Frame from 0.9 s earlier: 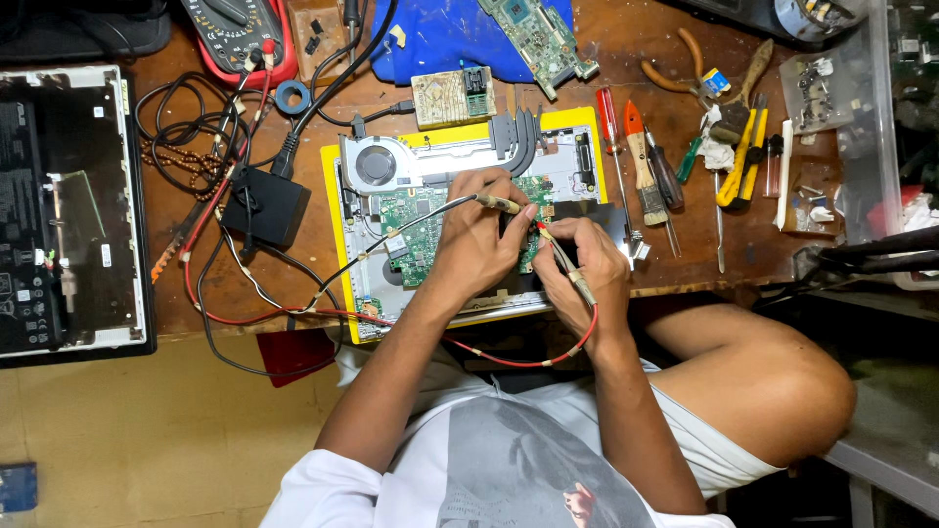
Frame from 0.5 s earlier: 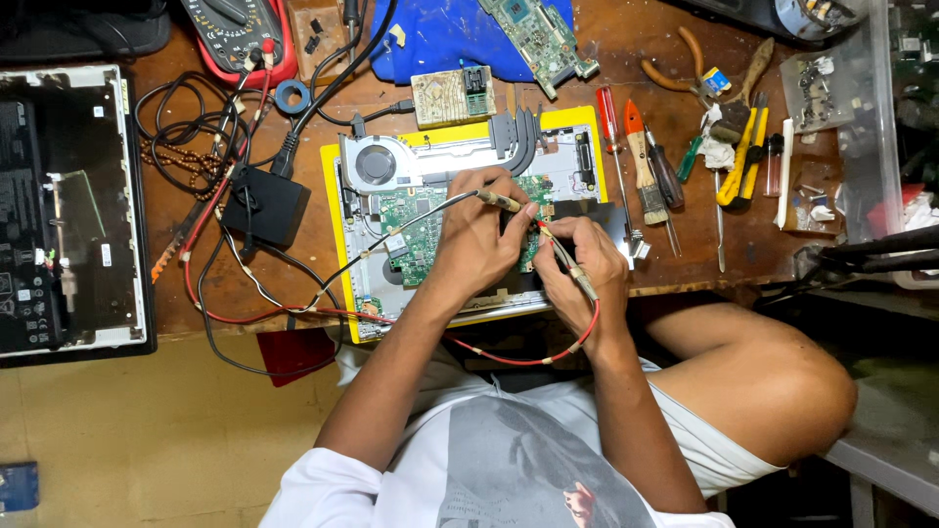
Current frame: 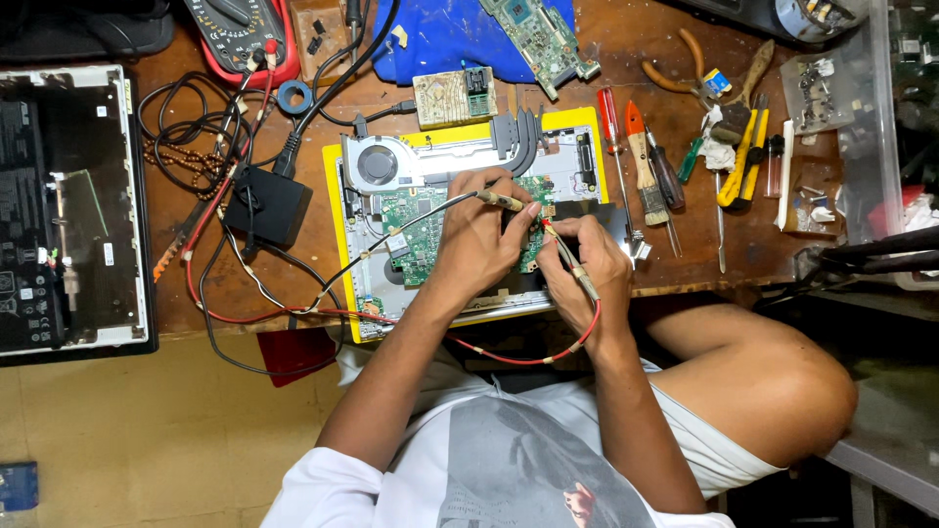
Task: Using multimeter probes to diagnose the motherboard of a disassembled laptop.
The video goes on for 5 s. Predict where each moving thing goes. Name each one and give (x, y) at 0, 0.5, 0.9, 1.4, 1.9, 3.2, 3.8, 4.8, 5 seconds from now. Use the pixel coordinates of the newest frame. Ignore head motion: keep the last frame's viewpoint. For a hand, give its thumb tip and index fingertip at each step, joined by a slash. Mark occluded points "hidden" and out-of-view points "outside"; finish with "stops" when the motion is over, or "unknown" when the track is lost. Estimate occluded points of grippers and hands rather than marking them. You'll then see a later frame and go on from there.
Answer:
black multimeter probe with taped handle: (502, 201) (503, 201) (504, 202) (417, 223) (461, 320) (522, 313) (507, 318) (482, 320) (482, 321)
red multimeter probe with taped handle: (571, 261) (570, 260) (571, 258) (610, 275) (578, 303) (571, 297) (578, 299) (541, 312) (540, 313)
left hand: (536, 203)/(525, 207) (536, 204)/(524, 210) (536, 206)/(522, 211) (458, 212)/(463, 208) (479, 282)/(481, 268) (531, 280)/(528, 271) (522, 283)/(517, 277) (500, 291)/(494, 285) (500, 290)/(495, 286)
right hand: (550, 236)/(559, 231) (547, 236)/(556, 231) (548, 235)/(555, 230) (593, 235)/(600, 227) (553, 273)/(560, 263) (549, 270)/(553, 270) (555, 271)/(560, 265) (517, 286)/(523, 285) (516, 286)/(522, 285)

